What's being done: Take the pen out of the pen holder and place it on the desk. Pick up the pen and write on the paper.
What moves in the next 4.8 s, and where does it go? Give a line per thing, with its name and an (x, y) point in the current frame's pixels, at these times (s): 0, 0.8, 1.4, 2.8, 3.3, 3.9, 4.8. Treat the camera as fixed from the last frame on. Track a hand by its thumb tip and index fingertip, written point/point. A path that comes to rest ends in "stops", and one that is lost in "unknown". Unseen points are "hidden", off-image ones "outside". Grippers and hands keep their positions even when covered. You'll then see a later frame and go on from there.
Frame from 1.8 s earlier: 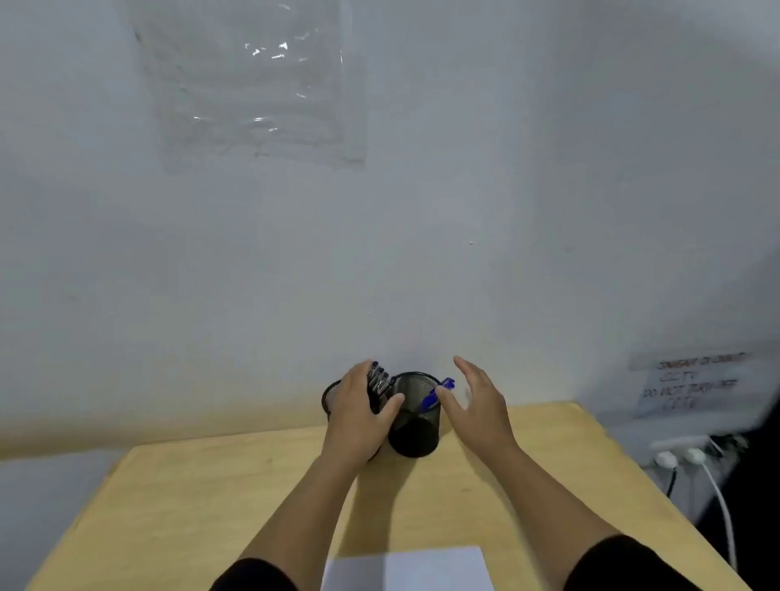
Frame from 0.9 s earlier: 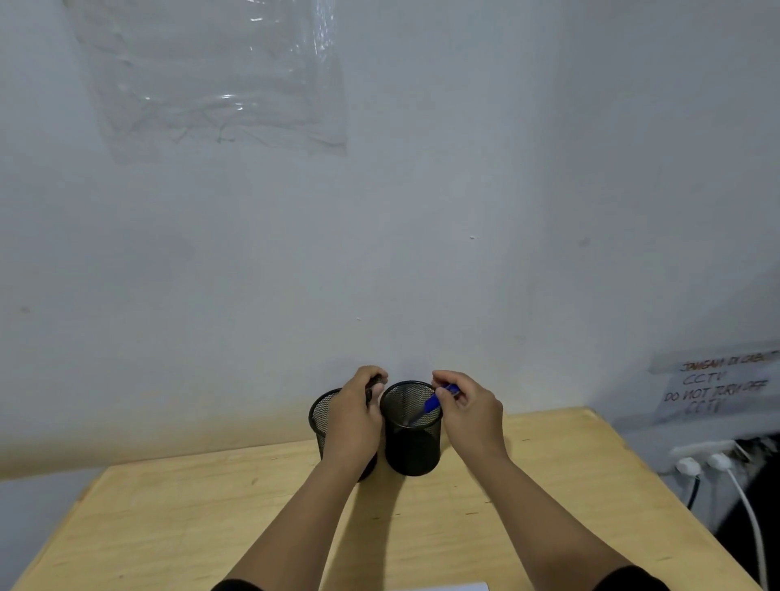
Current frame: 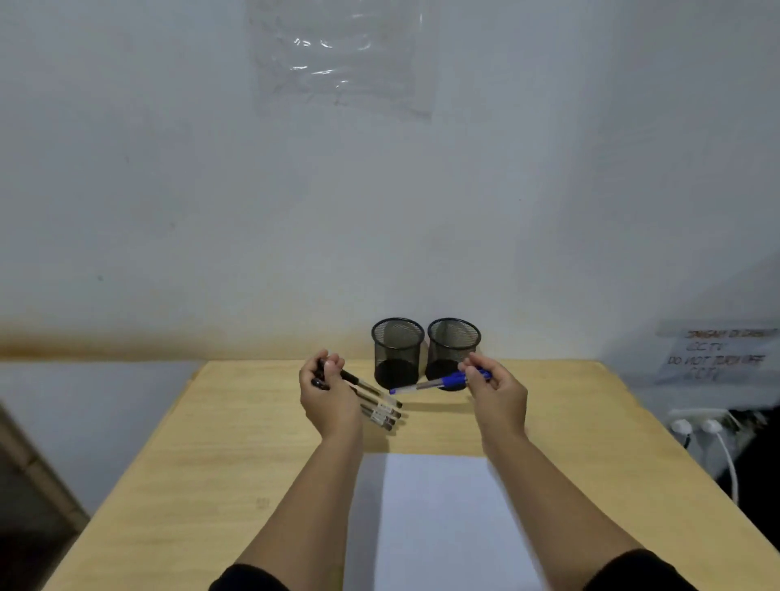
black gel pen: (360, 407) (370, 444) (360, 430) (450, 465) (447, 531) (469, 513) (402, 479)
black gel pen: (362, 400) (372, 432) hidden (366, 433) stops
black gel pen: (362, 392) (362, 410) stops
black gel pen: (362, 384) (370, 406) stops
pair of blue pens: (441, 383) (432, 406) stops
white paper: (439, 530) (439, 530) (439, 530) (439, 530) (439, 530) (468, 552) (488, 550)
pen cap with black clip: hidden hidden (322, 427) hidden (308, 487) stops
left hand: (326, 364)/(328, 352) (336, 420)/(341, 420) (330, 428)/(335, 422) (347, 459)/(352, 451) (369, 523)/(367, 500) (376, 473)/(373, 459) (361, 539)/(354, 529)
right hand: (469, 370)/(467, 355) (407, 415)/(406, 405) (368, 426)/(366, 426) (421, 453)/(407, 454) (407, 542)/(397, 544) (430, 519)/(423, 526) (375, 500)/(368, 511)

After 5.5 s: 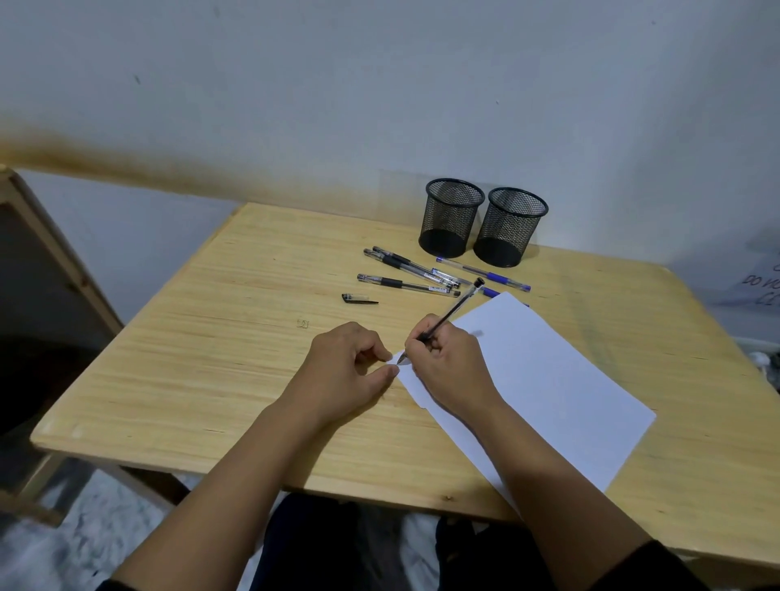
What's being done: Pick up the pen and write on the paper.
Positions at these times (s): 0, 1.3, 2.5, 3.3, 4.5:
black gel pen: (442, 320) (448, 317) (475, 292) (458, 301) (613, 312)
pen cap with black clip: (358, 300) (358, 300) (388, 302) (397, 297) (645, 246)
left hand: (395, 368)/(390, 359) (391, 367)/(390, 360) (388, 303)/(393, 293) (386, 300)/(396, 290) (527, 286)/(501, 261)
right hand: (410, 341)/(404, 346) (416, 334)/(410, 339) (446, 286)/(441, 293) (430, 294)/(428, 299) (626, 263)/(627, 262)

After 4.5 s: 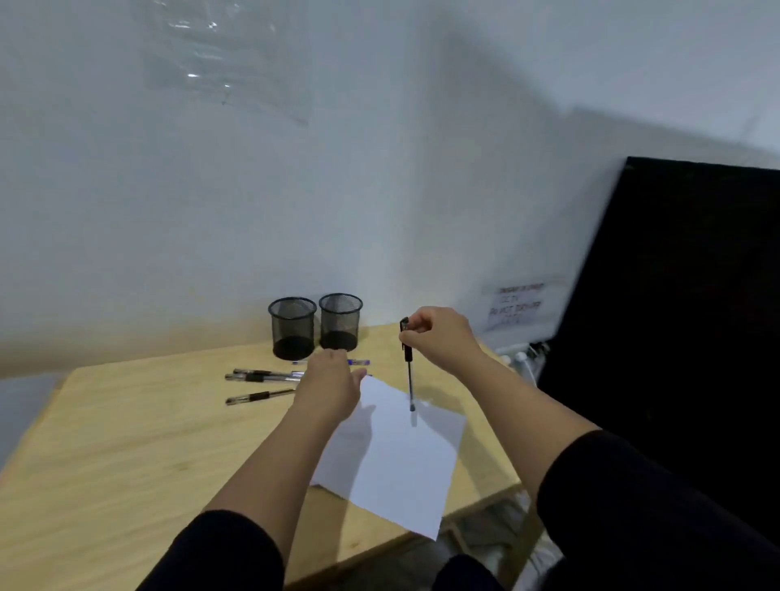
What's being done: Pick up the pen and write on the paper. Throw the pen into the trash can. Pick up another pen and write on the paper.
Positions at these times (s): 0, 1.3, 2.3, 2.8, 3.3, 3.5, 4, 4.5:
black gel pen: (262, 396) (262, 396) (262, 396) (262, 396) (268, 384) (256, 362) (294, 363) (320, 364)
pen cap with black clip: (236, 400) (236, 400) (236, 400) (238, 394) (239, 389) (214, 377) (240, 384) (265, 382)
left hand: (361, 364)/(341, 352) (564, 435)/(545, 410) (414, 316)/(400, 317) (260, 386)/(260, 376) (240, 387)/(242, 387) (210, 378)/(222, 376) (248, 382)/(262, 376) (276, 377)/(290, 371)
right hand: (405, 335)/(406, 334) (689, 499)/(691, 478) (479, 329)/(484, 319) (307, 378)/(305, 378) (277, 386)/(278, 386) (271, 356)/(273, 360) (265, 369)/(266, 381) (289, 368)/(287, 378)

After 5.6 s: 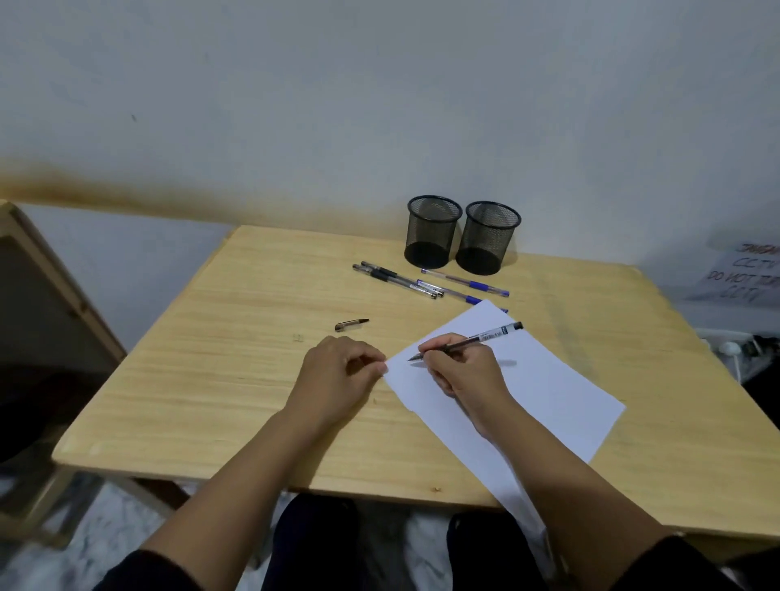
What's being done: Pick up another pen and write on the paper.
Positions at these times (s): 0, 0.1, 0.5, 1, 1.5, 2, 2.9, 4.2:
black gel pen: (467, 342) (459, 337) (426, 323) (422, 326) (424, 324) (427, 323) (437, 319) (489, 307)
pen cap with black clip: (351, 324) (351, 324) (351, 324) (351, 324) (351, 324) (351, 324) (351, 324) (424, 322)
left hand: (385, 365)/(388, 361) (384, 366)/(388, 361) (380, 364)/(383, 360) (378, 365)/(383, 361) (377, 363)/(382, 360) (376, 363)/(383, 361) (376, 363)/(383, 363) (421, 318)/(432, 315)
right hand: (428, 355)/(419, 353) (423, 352)/(415, 356) (399, 341)/(393, 351) (394, 349)/(392, 358) (395, 346)/(393, 355) (396, 346)/(394, 353) (404, 336)/(402, 346) (454, 309)/(461, 320)

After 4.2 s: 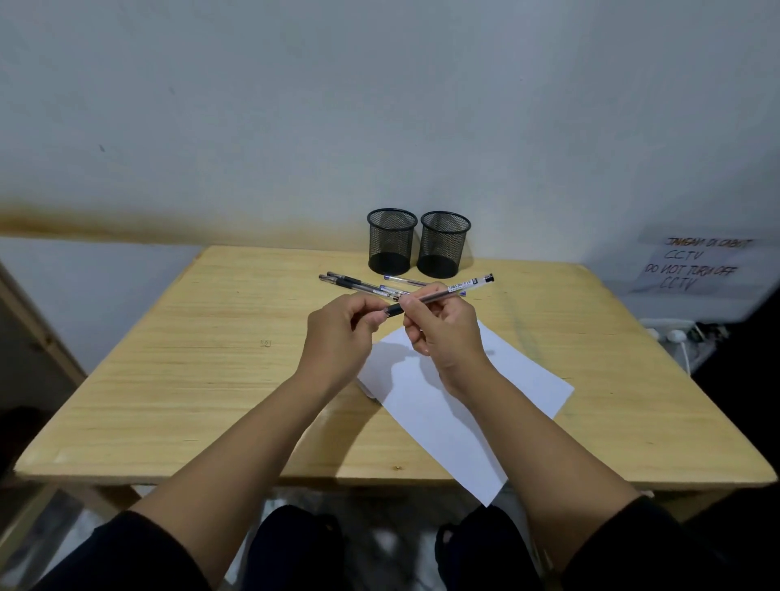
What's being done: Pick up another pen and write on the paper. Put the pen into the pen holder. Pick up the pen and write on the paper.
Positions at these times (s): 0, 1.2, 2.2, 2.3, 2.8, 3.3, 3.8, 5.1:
black gel pen: (436, 296) (422, 212) (386, 230) stops
black gel pen: (358, 288) (358, 288) (358, 288) (358, 288) (353, 286) (353, 274) (387, 254) (421, 316)
pen cap with black clip: (379, 314) (413, 168) (376, 202) stops
pen cap with black clip: hidden hidden hidden hidden (331, 282) (324, 275) (339, 263) (324, 334)
left hand: (376, 310)/(386, 307) (389, 226)/(377, 206) (368, 245)/(356, 232) (356, 260)/(352, 251) (334, 281)/(341, 274) (325, 274)/(335, 275) (342, 260)/(348, 263) (358, 361)/(356, 352)
right hand: (404, 299)/(409, 306) (420, 221)/(420, 220) (390, 225)/(388, 209) (378, 250)/(375, 236) (363, 287)/(361, 272) (362, 270)/(361, 271) (359, 253)/(365, 258) (392, 332)/(384, 336)

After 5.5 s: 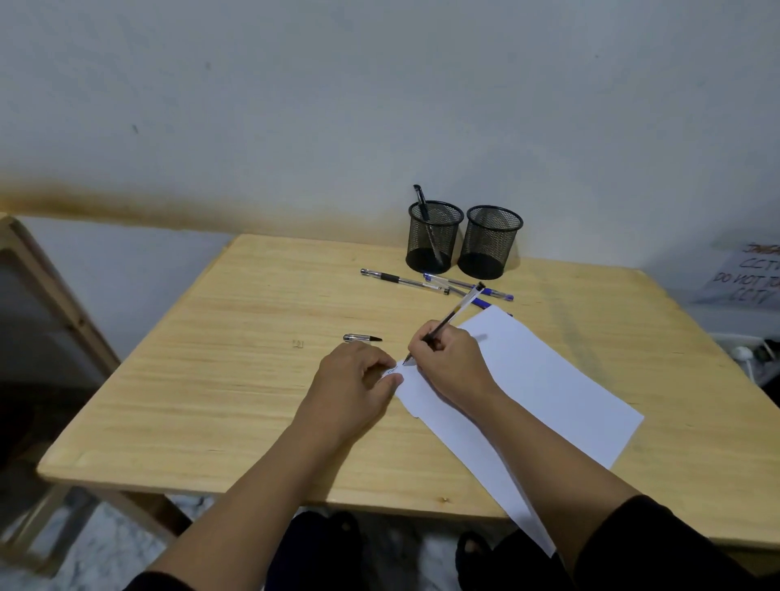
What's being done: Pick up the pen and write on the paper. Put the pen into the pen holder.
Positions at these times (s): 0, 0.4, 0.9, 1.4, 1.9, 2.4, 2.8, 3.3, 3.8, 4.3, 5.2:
black gel pen: (445, 323) (440, 326) (446, 322) (447, 322) (448, 321) (474, 317) (470, 312) (483, 306) (473, 324) (445, 306) (444, 191)
pen cap with black clip: (362, 338) (362, 338) (362, 338) (362, 338) (362, 338) (362, 338) (380, 335) (413, 318) (413, 324) (420, 255) (441, 159)
left hand: (399, 372)/(394, 360) (397, 371)/(394, 360) (397, 370)/(394, 359) (398, 371)/(395, 359) (397, 370)/(394, 358) (372, 344)/(372, 325) (379, 333)/(389, 333) (410, 315)/(422, 314) (410, 320)/(426, 323) (416, 261)/(429, 230) (442, 221)/(426, 210)
right hand: (415, 336)/(407, 348) (412, 343)/(405, 350) (415, 340)/(409, 347) (416, 338)/(412, 345) (417, 335)/(414, 342) (436, 326)/(429, 330) (438, 316)/(438, 321) (445, 311)/(451, 314) (439, 325)/(437, 324) (442, 315)/(433, 310) (442, 202)/(443, 199)

